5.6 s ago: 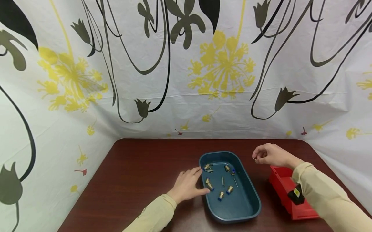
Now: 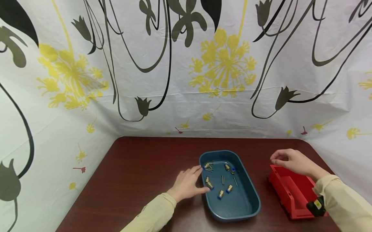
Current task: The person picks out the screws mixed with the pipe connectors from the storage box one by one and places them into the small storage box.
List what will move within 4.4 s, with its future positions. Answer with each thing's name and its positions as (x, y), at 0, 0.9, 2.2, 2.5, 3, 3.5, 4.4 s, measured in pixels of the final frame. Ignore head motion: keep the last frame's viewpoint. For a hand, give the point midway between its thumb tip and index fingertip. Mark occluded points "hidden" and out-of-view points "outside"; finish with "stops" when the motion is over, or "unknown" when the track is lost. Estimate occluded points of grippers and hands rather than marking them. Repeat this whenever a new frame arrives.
right hand: (275, 162) (231, 157) (224, 172) (223, 173) (218, 177) (214, 181) (216, 180)

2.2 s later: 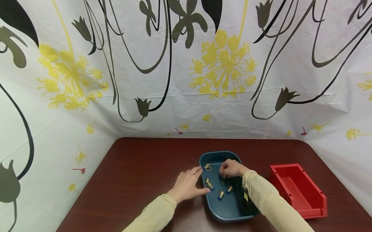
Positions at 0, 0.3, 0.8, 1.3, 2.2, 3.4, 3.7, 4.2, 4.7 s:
small metal screw: (222, 180) (222, 180) hidden hidden hidden (220, 171) (224, 168) (232, 164) (239, 161)
right hand: (224, 173) (224, 174) (218, 178) (215, 182) (216, 181) (224, 170) (228, 168) (235, 165) (243, 162)

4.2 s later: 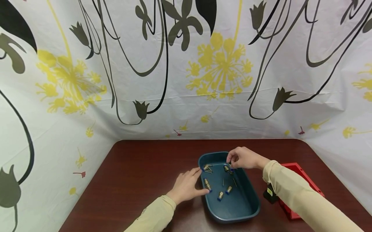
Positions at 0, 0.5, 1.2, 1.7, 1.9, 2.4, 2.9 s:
small metal screw: (230, 164) (237, 161) (252, 159) (265, 158) (270, 159) (278, 161) (284, 169)
right hand: (233, 165) (240, 162) (256, 159) (268, 158) (273, 159) (282, 161) (287, 169)

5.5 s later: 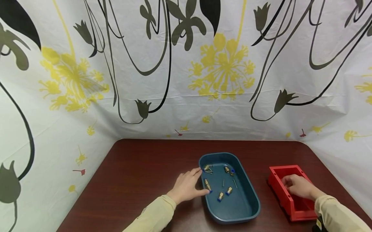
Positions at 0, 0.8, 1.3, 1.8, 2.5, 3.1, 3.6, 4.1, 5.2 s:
small metal screw: (224, 183) (224, 183) (224, 183) (224, 183) (224, 183) (224, 183) hidden hidden (218, 177)

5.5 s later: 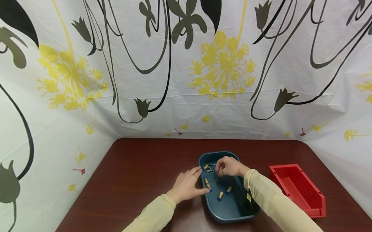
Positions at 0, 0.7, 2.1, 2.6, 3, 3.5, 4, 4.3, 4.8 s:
small metal screw: (218, 174) (222, 167) (263, 161) (278, 166) (284, 170) (284, 177) hidden hidden hidden
right hand: (222, 173) (226, 166) (267, 163) (281, 165) (287, 170) (287, 177) (286, 183) (286, 185) (287, 187)

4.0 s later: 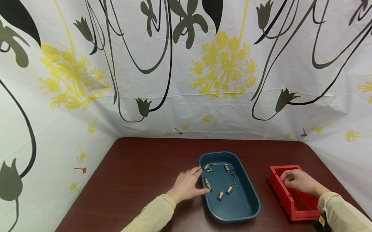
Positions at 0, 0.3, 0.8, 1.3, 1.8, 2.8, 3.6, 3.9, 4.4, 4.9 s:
right hand: (286, 183) (286, 186) (288, 188) (287, 188) (289, 177) (246, 157) (235, 170) (233, 174) (236, 177) (234, 178)

